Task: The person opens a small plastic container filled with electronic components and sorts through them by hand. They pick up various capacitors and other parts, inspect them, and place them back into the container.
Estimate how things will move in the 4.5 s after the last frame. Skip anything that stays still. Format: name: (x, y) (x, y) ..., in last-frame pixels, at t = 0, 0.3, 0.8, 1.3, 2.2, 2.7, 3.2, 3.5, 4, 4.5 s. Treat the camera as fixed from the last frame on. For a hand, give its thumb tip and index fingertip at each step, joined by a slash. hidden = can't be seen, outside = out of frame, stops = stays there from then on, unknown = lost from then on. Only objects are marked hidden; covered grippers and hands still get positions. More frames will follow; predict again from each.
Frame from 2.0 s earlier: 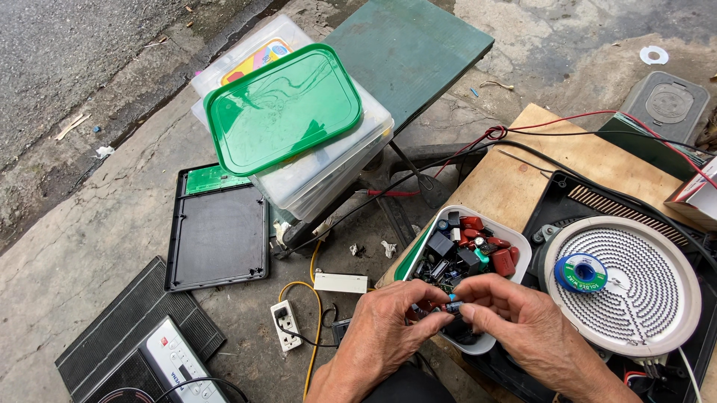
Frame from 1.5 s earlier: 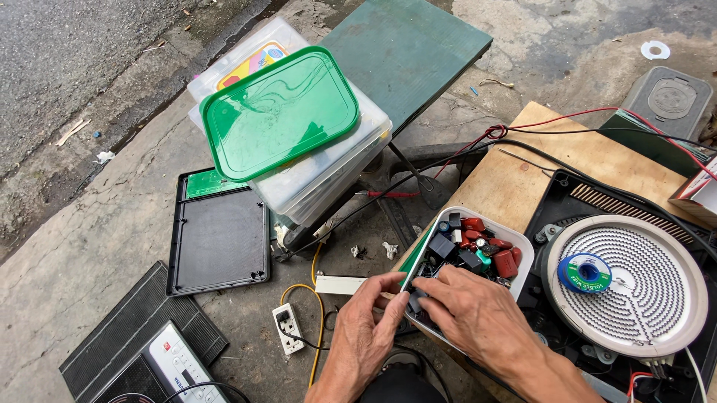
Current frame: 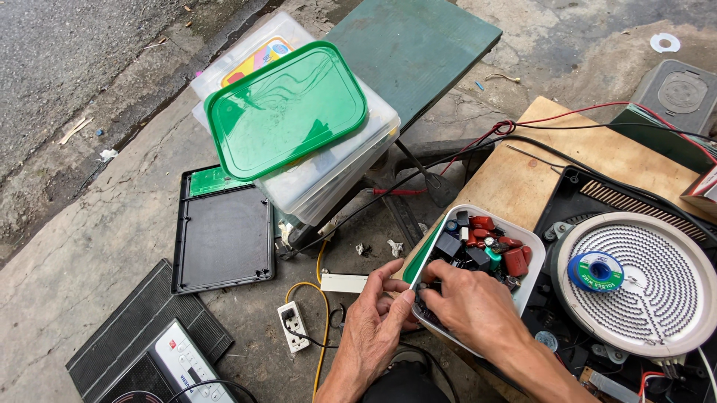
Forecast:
blue cylindrical capacitor: hidden hidden hidden hidden hidden hidden hidden hidden (484, 277) (505, 266)
left hand: (410, 293)/(404, 263) (432, 303)/(432, 270) (441, 302)/(446, 281) (442, 304)/(444, 284) (441, 280)/(449, 242) (447, 309)/(446, 281) (444, 313)/(436, 292) (445, 313)/(433, 298) (446, 288)/(439, 272) (447, 268)/(440, 266)
right hand: (426, 293)/(429, 289) (444, 283)/(438, 279) (456, 286)/(443, 284) (456, 287)/(443, 285) (503, 261)/(496, 260) (484, 257)/(479, 247) (468, 249)/(470, 248) (453, 252)/(452, 254) (485, 288)/(487, 273) (505, 271)/(501, 265)

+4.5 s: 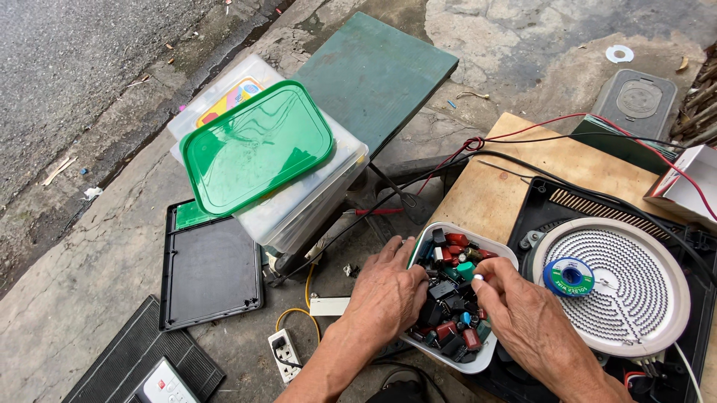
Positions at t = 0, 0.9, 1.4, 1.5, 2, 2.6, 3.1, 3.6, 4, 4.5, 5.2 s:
blue cylindrical capacitor: (477, 279) (470, 285) (468, 290) (470, 291) (461, 297) (451, 304) (460, 291) (454, 295) (451, 299) stops
left hand: (425, 285)/(419, 283) (442, 292)/(443, 276) (434, 299)/(435, 289) (434, 299)/(432, 292) (438, 305)/(440, 300) (439, 304)/(439, 297) (427, 313)/(423, 306) (445, 321)/(443, 300) (446, 311)/(449, 303) (439, 315)/(443, 298) (437, 316)/(442, 313)
right hand: (477, 284)/(474, 278) (469, 291)/(464, 288) (471, 285)/(459, 278) (472, 281)/(459, 281) (451, 304)/(445, 297) (456, 301)/(443, 289) (470, 290)/(456, 279) (464, 300)/(450, 287) (459, 306)/(443, 288) (466, 302)/(454, 283) (466, 302)/(456, 284)

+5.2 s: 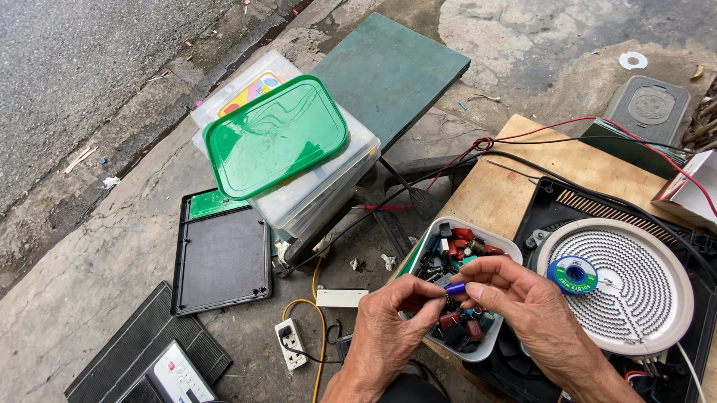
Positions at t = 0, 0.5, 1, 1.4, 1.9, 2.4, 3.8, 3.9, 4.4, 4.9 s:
left hand: (441, 302)/(446, 299) (443, 302)/(441, 291) (442, 298)/(444, 294) (436, 298)/(439, 298) (441, 303)/(442, 302) (464, 311)/(460, 286) (448, 302)/(449, 293) stops
right hand: (470, 291)/(461, 274) (466, 294)/(457, 276) (463, 298)/(455, 276) (461, 297)/(453, 277) (463, 297)/(454, 278) (461, 293)/(455, 292) (461, 302)/(451, 289) stops

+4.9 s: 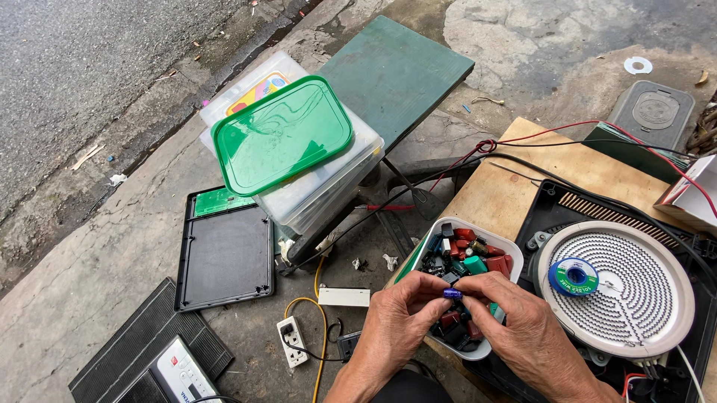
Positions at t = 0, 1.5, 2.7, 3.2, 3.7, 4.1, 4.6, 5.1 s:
white plastic container of electronic components: (463, 288) (482, 278) (558, 371) (568, 374) stops
blue cylindrical capacitor: (451, 293) outside stops
left hand: (448, 303)/(451, 293) (423, 261)/(423, 275) (507, 394)/(490, 363) (481, 371)/(480, 340) (483, 371)/(483, 348) (482, 372)/(484, 350) stops
right hand: (464, 302)/(453, 292) (533, 292)/(548, 231) (591, 331)/(564, 303) (503, 370)/(493, 342) (536, 387)/(546, 375) (507, 372)/(515, 365) (506, 372)/(512, 369) (528, 379)/(531, 374)

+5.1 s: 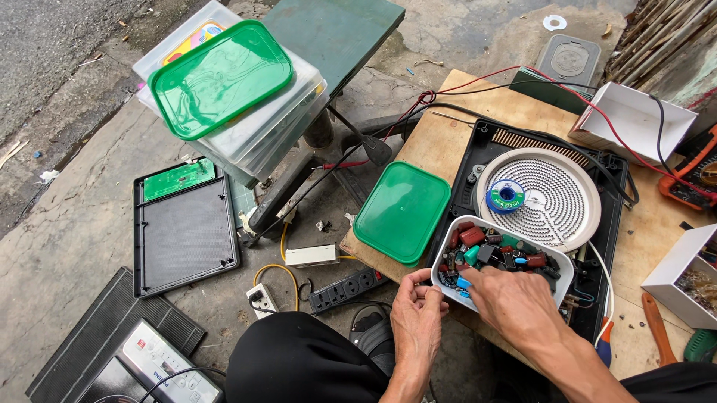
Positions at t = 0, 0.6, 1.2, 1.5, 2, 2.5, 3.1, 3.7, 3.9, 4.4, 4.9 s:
small brown capacitor: hidden hidden (481, 285) (480, 284) (477, 283) (478, 284) (477, 284) (503, 289) hidden hidden hidden
left hand: (435, 287)/(437, 274) (433, 287)/(430, 273) (474, 288)/(478, 272) (473, 289)/(476, 272) (469, 287)/(474, 270) (470, 288)/(475, 271) (468, 286)/(474, 269) (425, 281)/(423, 263) (430, 285)/(427, 266) stops
right hand: (474, 290)/(476, 286) (455, 276)/(457, 271) (485, 298)/(485, 280) (489, 296)/(483, 279) (487, 296)/(482, 282) (486, 297)/(480, 284) (482, 299)/(477, 285) (508, 299)/(509, 292) (504, 295)/(505, 282) (450, 287)/(453, 284) (477, 283)/(466, 274)

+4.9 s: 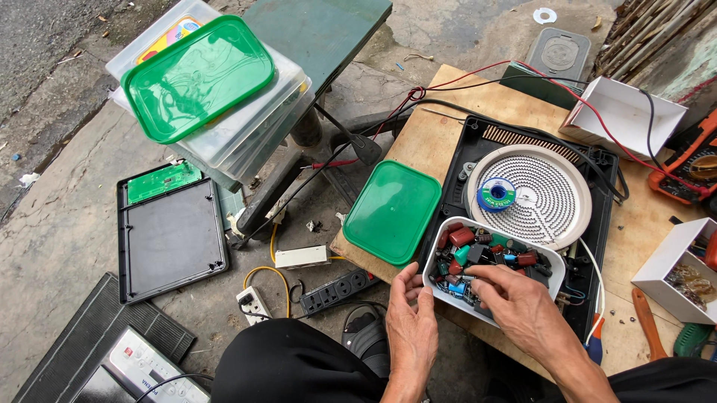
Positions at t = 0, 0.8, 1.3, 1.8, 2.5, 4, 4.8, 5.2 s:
left hand: (426, 286)/(418, 265) (448, 286)/(444, 265) (456, 277)/(450, 272) (451, 288)/(434, 276) (450, 273)/(450, 253) (472, 259)/(464, 242) (478, 263)/(462, 248) (469, 248)/(466, 241)
right hand: (472, 285)/(460, 276) (496, 280)/(487, 273) (495, 277)/(487, 262) (464, 270)/(462, 243) (496, 281)/(495, 275) (529, 290)/(530, 272) stops

